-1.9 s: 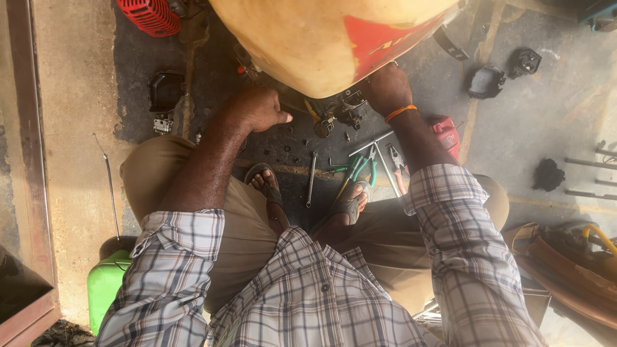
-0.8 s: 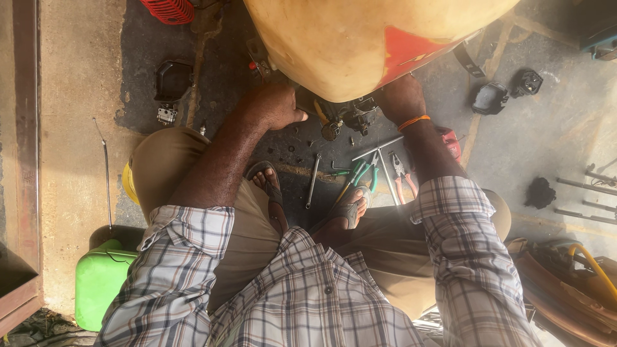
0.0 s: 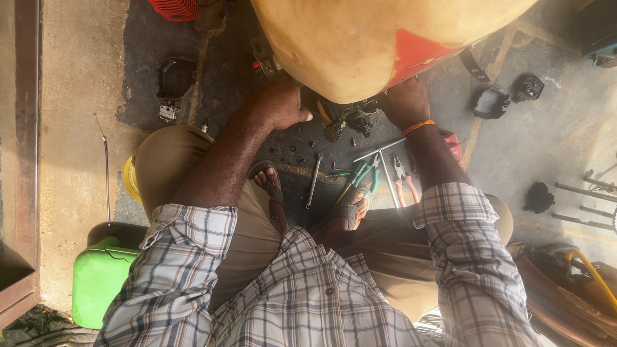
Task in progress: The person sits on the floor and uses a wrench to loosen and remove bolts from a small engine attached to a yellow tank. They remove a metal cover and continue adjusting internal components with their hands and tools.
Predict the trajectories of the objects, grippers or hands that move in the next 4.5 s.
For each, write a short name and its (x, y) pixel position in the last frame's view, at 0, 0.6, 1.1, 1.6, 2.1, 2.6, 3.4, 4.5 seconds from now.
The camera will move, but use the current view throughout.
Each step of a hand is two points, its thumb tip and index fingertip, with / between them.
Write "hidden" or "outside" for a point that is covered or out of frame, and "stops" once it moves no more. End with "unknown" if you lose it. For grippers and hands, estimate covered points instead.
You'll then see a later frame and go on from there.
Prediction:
left hand: (309, 119)/(292, 107) (308, 119)/(290, 114) (308, 119)/(286, 122) stops

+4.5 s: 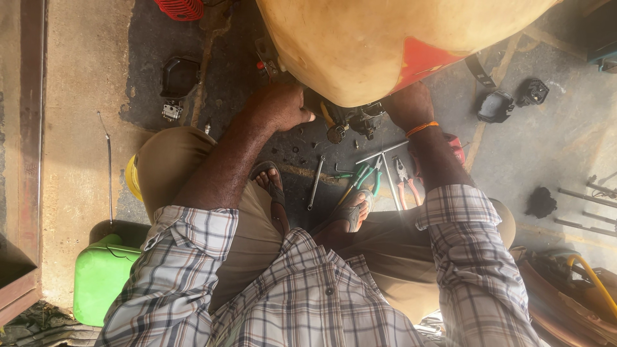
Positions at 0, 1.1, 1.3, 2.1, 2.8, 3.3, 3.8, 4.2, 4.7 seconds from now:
small green-handled screwdriver: (343, 174) (343, 174) (343, 174) (343, 174) hidden hidden hidden hidden (385, 122)
left hand: (311, 120)/(289, 121) (312, 119)/(290, 121) (312, 119)/(291, 119) (313, 119)/(291, 118) (328, 129)/(307, 123) (316, 131)/(295, 125) (316, 136)/(295, 122) (302, 140)/(297, 137) (358, 127)/(362, 147)
right hand: (384, 89)/(386, 80) (383, 89)/(387, 81) (377, 94)/(381, 80) (388, 90)/(394, 77) (373, 148)/(370, 148) (372, 161)/(370, 163) (345, 177)/(340, 170) (318, 167)/(319, 162) (386, 125)/(382, 117)

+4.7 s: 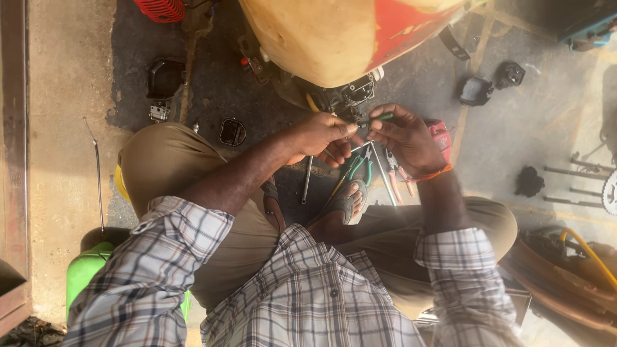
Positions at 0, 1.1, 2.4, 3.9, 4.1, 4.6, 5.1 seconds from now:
left hand: (353, 126)/(358, 145) (326, 134)/(303, 135) (321, 136)/(299, 128) (321, 136)/(300, 128) (322, 136)/(301, 127) (321, 135)/(300, 126) (348, 139)/(330, 124)
right hand: (379, 122)/(375, 114) (393, 57)/(398, 41) (364, 75)/(368, 61) (364, 80)/(365, 71) (364, 80)/(365, 70) (372, 76)/(375, 67) (381, 137)/(382, 133)

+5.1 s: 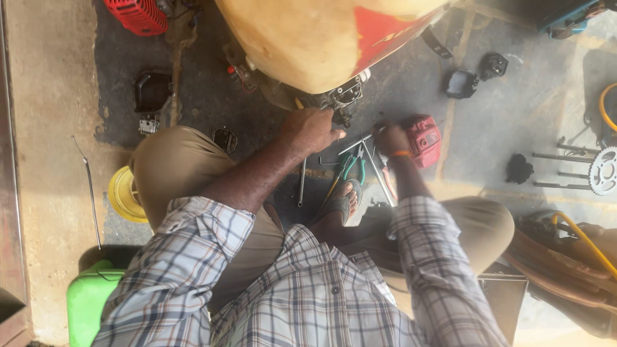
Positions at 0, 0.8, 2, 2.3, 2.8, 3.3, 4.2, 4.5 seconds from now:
metal valve cover: (225, 141) (256, 103) (355, 159) (353, 164) (374, 88) (366, 86) (372, 81) (371, 101)
left hand: (344, 134)/(325, 120) (266, 114)/(247, 110) (356, 182)/(363, 133) (360, 189)/(358, 135) (342, 169)/(322, 135) (340, 162)/(318, 127) (339, 160)/(317, 131) (346, 140)/(323, 110)
right hand: (373, 131)/(375, 127) (393, 117)/(399, 113) (374, 149)/(347, 164) (371, 156)/(341, 154) (356, 104)/(386, 73) (343, 89)/(370, 70) (379, 71)/(375, 53) (392, 86)/(363, 90)

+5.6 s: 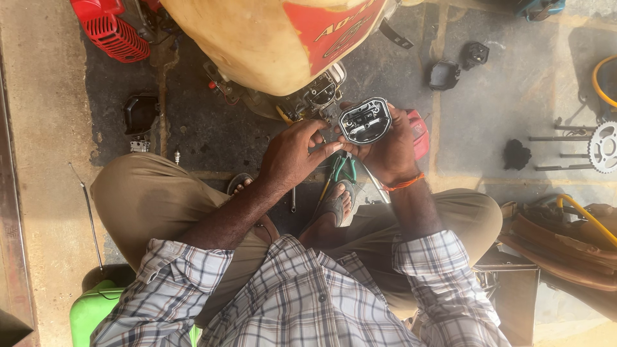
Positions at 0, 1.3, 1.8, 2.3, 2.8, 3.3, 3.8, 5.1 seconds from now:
metal valve cover: (365, 120) (347, 80) (323, 90) (332, 91) (328, 93) hidden hidden hidden
left hand: (340, 148)/(326, 128) (317, 98)/(304, 77) (305, 96)/(304, 93) (312, 97)/(305, 93) (310, 101)/(305, 95) (307, 100)/(305, 91) (303, 108)/(303, 94) (309, 98)/(300, 89)
right hand: (388, 102)/(348, 105) (342, 85)/(358, 63) (337, 76)/(336, 72) (321, 94)/(331, 78) (319, 91)/(329, 83) (311, 95)/(331, 79) (316, 97)/(333, 88) (342, 83)/(346, 76)

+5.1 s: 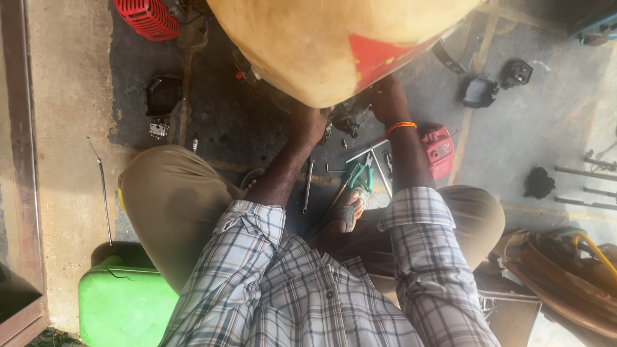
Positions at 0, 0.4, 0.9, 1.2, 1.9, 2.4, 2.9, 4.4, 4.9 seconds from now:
left hand: (334, 102)/(325, 91) (332, 95)/(323, 85) (334, 147)/(318, 143) (285, 121)/(261, 105) (289, 116)/(268, 107) (298, 132)/(280, 129) (323, 134)/(328, 159) (339, 138)/(316, 156) (341, 136)/(320, 156)
right hand: (368, 90)/(373, 82) (374, 105)/(376, 92) (376, 124)/(384, 128) (323, 156)/(327, 152) (297, 148)/(302, 146) (299, 153)/(303, 149) (326, 159)/(329, 147) (357, 97)/(354, 97) (359, 97)/(356, 97)

